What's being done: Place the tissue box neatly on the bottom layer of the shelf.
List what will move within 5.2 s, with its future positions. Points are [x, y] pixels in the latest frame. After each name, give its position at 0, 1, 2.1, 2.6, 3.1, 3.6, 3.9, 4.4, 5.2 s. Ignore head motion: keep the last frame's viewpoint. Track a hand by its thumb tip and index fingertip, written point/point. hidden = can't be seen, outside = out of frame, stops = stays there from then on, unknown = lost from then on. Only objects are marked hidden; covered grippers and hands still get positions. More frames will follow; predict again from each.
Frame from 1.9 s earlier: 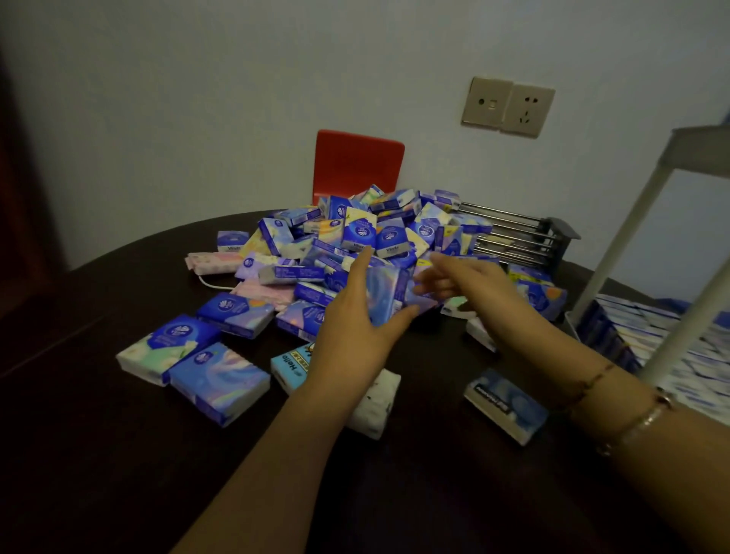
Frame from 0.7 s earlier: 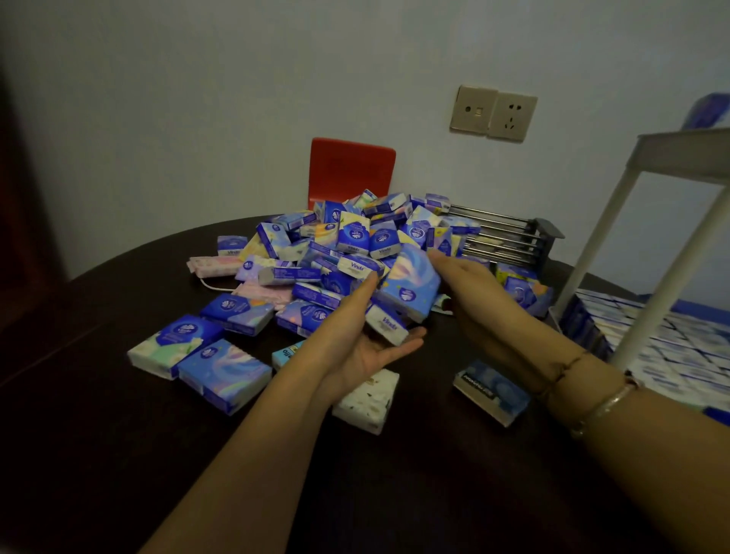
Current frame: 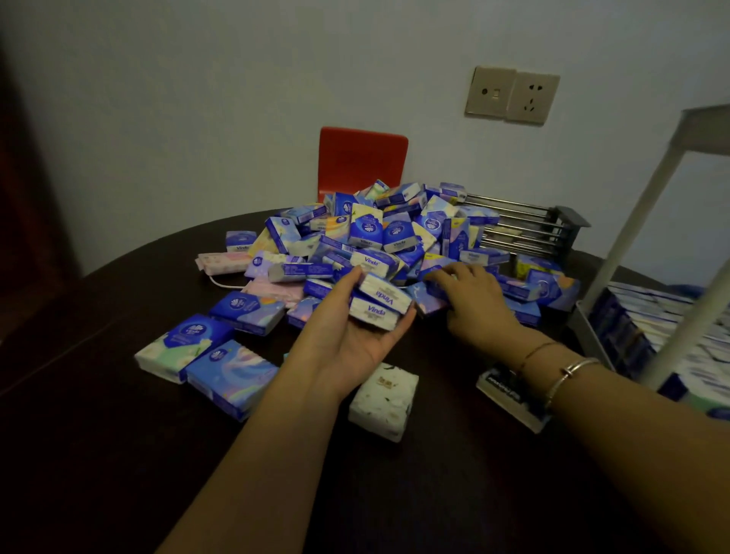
light blue tissue pack: [372, 312] outside outside outside stops
blue and pink swirl tissue pack: [383, 292] outside outside outside outside stops
blue and white tissue pack: [429, 295] outside outside outside stops
left hand: [366, 266]/[393, 276] outside outside outside outside outside outside [457, 308]/[477, 294] [361, 289]/[334, 239]
right hand: [445, 309]/[427, 266] outside outside outside outside outside outside [573, 401]/[562, 335] [378, 263]/[379, 246]

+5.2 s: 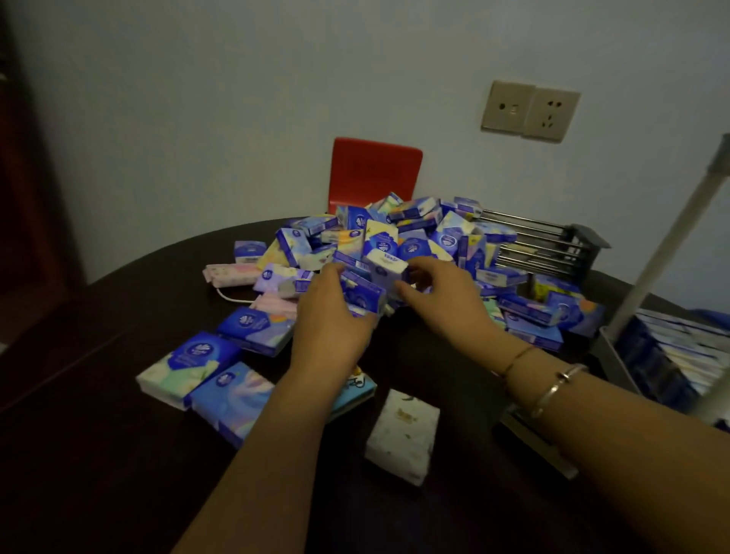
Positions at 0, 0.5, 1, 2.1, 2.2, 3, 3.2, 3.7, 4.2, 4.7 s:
pale blue tissue pack: [360, 292] [351, 275] [351, 286] [681, 386] [665, 387] [619, 413] [648, 420] outside outside outside
blue Vinda tissue pack: [382, 267] [366, 272] [368, 293] [719, 388] [704, 388] [671, 412] [695, 419] outside outside outside
yellow and blue tissue pack: [381, 240] [381, 240] [378, 253] outside [718, 368] [680, 416] [695, 420] outside outside outside
left hand: [377, 310]/[349, 257] [379, 280]/[328, 239] [368, 303]/[337, 258] [712, 444]/[663, 335] [709, 447]/[663, 348] [645, 455]/[625, 367] [658, 456]/[637, 360] outside outside outside
right hand: [395, 283]/[396, 265] [414, 276]/[405, 244] [375, 276]/[378, 226] outside/[675, 373] [712, 393]/[657, 387] [649, 424]/[627, 383] [649, 435]/[663, 380] outside outside outside

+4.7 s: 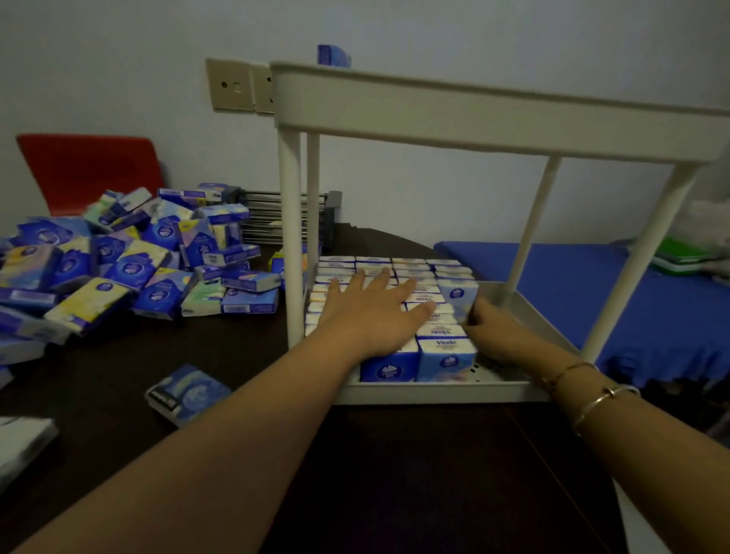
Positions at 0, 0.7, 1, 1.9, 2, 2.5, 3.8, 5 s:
yellow tissue pack: [89, 304] [89, 304] [89, 304] [89, 304] [89, 304] [110, 330] [123, 343] [68, 297]
pastel blue tissue pack: [162, 292] [162, 292] [162, 292] [162, 292] [162, 292] hidden [165, 324] [101, 263]
green and blue tissue pack: [203, 297] [203, 297] [203, 297] [203, 297] [203, 297] [203, 297] hidden [145, 280]
left hand: [433, 302]/[417, 272] [424, 296]/[414, 272] [398, 256]/[417, 242] [2, 331]/[26, 308] outside/[17, 308] [58, 348]/[41, 302] [125, 370]/[109, 321] [85, 316]/[30, 263]
right hand: [447, 324]/[449, 299] [506, 303]/[495, 284] [495, 306]/[475, 289] [122, 310]/[119, 263] [106, 314]/[107, 260] [114, 352]/[103, 312] [161, 295]/[162, 312] [114, 293]/[112, 237]

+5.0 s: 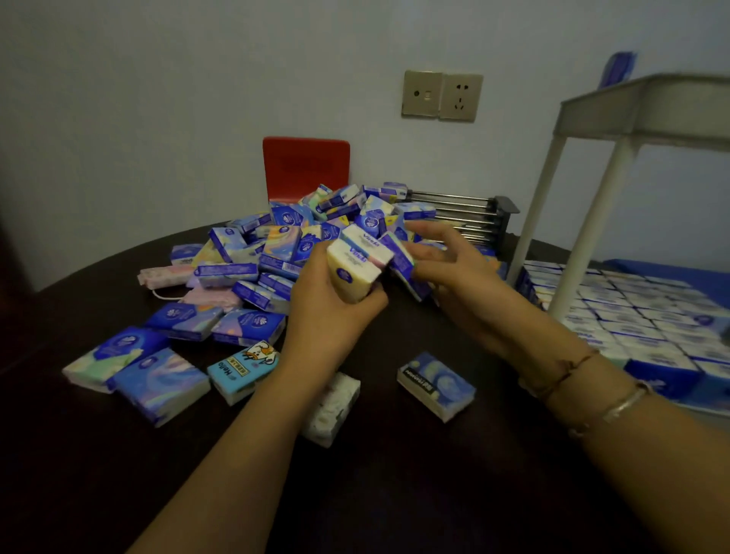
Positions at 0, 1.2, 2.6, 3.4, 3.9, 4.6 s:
yellow tissue pack: [351, 270] outside [700, 350] [718, 353] hidden hidden
pastel blue tissue pack: [366, 246] outside [703, 324] [719, 325] hidden hidden
green and blue tissue pack: [405, 264] outside [704, 316] [714, 317] hidden hidden
left hand: [384, 286]/[352, 240] outside [691, 402]/[663, 307] [627, 367]/[643, 302] [552, 366]/[566, 309] [295, 309]/[314, 292]
right hand: [406, 271]/[402, 226] outside [709, 380]/[693, 363] outside [659, 361]/[653, 294] [356, 309]/[346, 270]

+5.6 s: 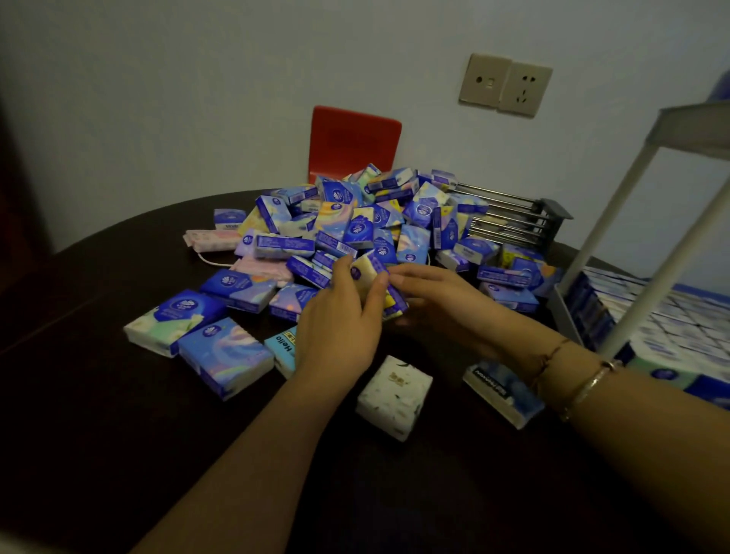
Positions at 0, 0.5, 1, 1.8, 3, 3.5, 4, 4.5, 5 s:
dark blue and yellow tissue pack: [378, 284] [393, 292] [407, 288] outside outside outside outside outside hidden
purple and blue tissue pack: [504, 276] [504, 275] [500, 282] outside outside outside outside outside hidden
left hand: [386, 268]/[356, 249] [406, 295]/[389, 236] [434, 307]/[441, 235] outside outside outside outside outside outside
right hand: [389, 277]/[372, 280] [474, 297]/[487, 266] [502, 274]/[504, 245] outside outside outside outside outside outside

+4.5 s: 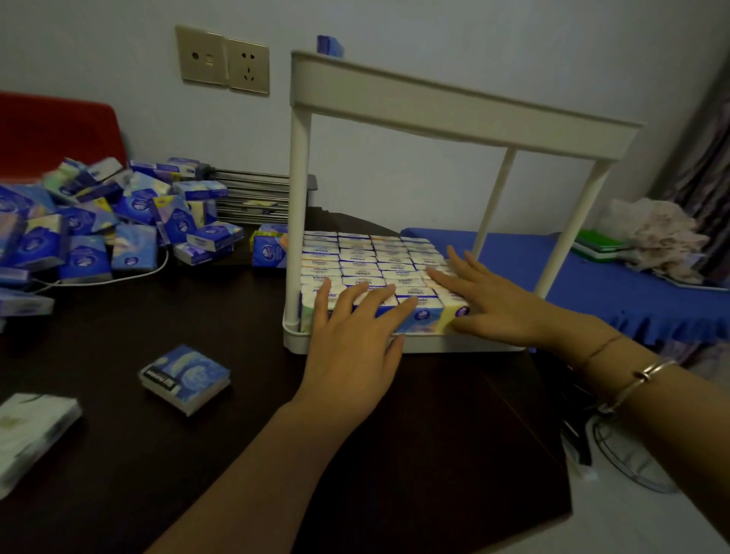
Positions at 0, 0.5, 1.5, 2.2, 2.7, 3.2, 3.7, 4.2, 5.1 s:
blue and orange tissue pack: outside outside outside outside outside outside outside outside [39, 331]
left hand: [407, 326]/[416, 278] [348, 275]/[363, 250] outside outside [16, 285]/outside [3, 318]/outside outside outside outside
right hand: [442, 318]/[427, 263] [400, 317]/[389, 245] outside [41, 265]/[37, 274] outside [33, 257]/outside outside [1, 285]/outside [66, 343]/[71, 308]

